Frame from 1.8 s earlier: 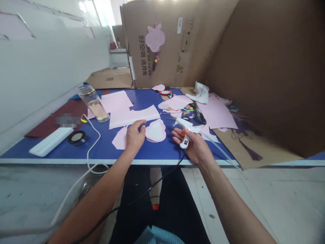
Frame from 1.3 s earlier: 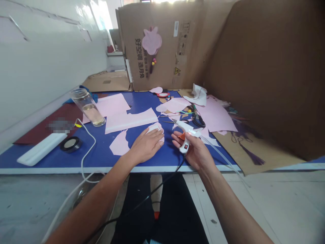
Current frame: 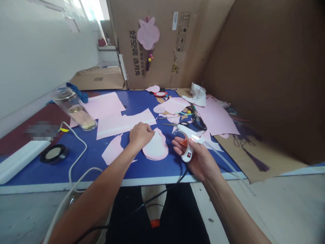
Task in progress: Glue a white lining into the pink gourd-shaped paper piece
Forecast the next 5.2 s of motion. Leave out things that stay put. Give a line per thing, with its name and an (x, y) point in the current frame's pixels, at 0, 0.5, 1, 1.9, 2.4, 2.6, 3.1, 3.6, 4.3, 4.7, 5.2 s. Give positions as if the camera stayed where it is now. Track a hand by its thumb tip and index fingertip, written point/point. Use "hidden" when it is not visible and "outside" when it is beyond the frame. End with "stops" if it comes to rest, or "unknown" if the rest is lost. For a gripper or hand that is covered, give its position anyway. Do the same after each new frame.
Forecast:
white hot glue gun: (189, 138) (183, 123) (163, 115) (162, 119) (163, 118) (163, 118) (164, 118) (167, 115) (167, 116) (168, 119) (181, 135)
pink gourd-shaped paper with white lining: (155, 145) (150, 129) (141, 122) (140, 128) (138, 126) (139, 126) (140, 125) (144, 122) (145, 124) (146, 130) (141, 146)
left hand: (153, 132)/(151, 135) (144, 117)/(138, 119) (136, 112)/(131, 117) (143, 115)/(143, 118) (137, 113)/(135, 115) (136, 113)/(134, 114) (137, 114)/(136, 115) (142, 118)/(143, 118) (142, 117)/(143, 117) (140, 123)/(138, 120) (136, 145)/(132, 137)
right hand: (187, 137)/(183, 136) (174, 125)/(175, 123) (153, 121)/(156, 115) (151, 127)/(154, 120) (153, 123)/(157, 118) (152, 125)/(157, 119) (154, 124)/(158, 117) (156, 121)/(160, 116) (156, 121)/(161, 116) (157, 124)/(161, 119) (174, 137)/(174, 136)

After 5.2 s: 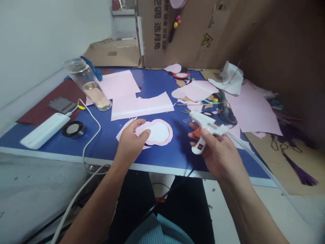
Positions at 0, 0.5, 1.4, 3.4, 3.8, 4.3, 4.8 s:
white hot glue gun: (206, 127) (213, 155) (211, 160) hidden (186, 155) (183, 154) (184, 153)
pink gourd-shaped paper with white lining: (156, 132) (160, 132) (163, 133) stops
left hand: (150, 131)/(146, 122) (154, 143)/(166, 137) (160, 137)/(173, 133) (160, 140)/(170, 142) stops
right hand: (198, 127)/(196, 126) (207, 158)/(201, 151) (204, 162)/(195, 161) unknown

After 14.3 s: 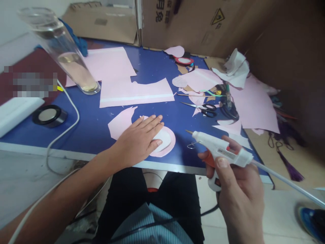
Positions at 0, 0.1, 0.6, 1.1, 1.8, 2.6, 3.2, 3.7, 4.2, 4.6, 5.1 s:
white hot glue gun: (221, 152) (223, 151) (179, 113) (99, 32) (115, 69) (118, 72) (137, 68) (114, 44) (102, 29) (106, 36) (133, 69)
notched pink paper sheet with white strip: (136, 93) (136, 93) (136, 93) (136, 93) (136, 93) (136, 93) (136, 93) (132, 89) (132, 75) (136, 63) (127, 57)
left hand: (159, 138)/(164, 123) (149, 127)/(154, 111) (175, 146)/(178, 139) (133, 74)/(130, 86) (121, 76)/(122, 79) (119, 72)/(122, 80) (142, 74)/(141, 80) (119, 51)/(122, 64) (109, 38)/(115, 56) (109, 47)/(115, 55) (138, 81)/(137, 84)
right hand: (217, 153)/(219, 138) (220, 151)/(221, 137) (182, 115)/(175, 110) (151, 103)/(153, 94) (141, 120)/(139, 114) (142, 110)/(140, 108) (150, 106)/(147, 106) (146, 107)/(142, 97) (134, 87)/(136, 86) (128, 69)/(131, 71) (163, 105)/(157, 98)

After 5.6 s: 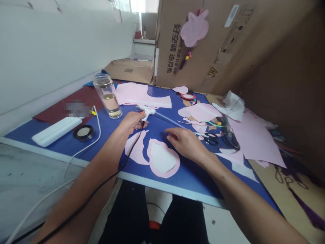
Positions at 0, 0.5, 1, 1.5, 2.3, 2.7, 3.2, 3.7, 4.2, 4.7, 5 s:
pink gourd-shaped paper with white lining: (163, 158) (163, 158) (164, 157) (167, 134) (167, 134) (168, 134) (168, 132) (167, 133) (168, 133) stops
left hand: (149, 115)/(147, 118) (140, 115)/(140, 116) (157, 113)/(158, 116) (166, 117)/(162, 120) (168, 118)/(164, 122) (168, 118)/(165, 121) (168, 125)/(168, 122) (168, 124)/(167, 121) (169, 121)/(166, 120) (167, 117)/(164, 119) (167, 119)/(163, 118)
right hand: (169, 137)/(163, 133) (165, 144)/(168, 145) (163, 144)/(168, 145) (170, 125)/(175, 123) (169, 123)/(172, 127) (170, 122)/(172, 126) (170, 124)/(172, 122) (169, 125)/(171, 122) (169, 125)/(172, 121) (169, 126)/(171, 123) (170, 125)/(173, 124)

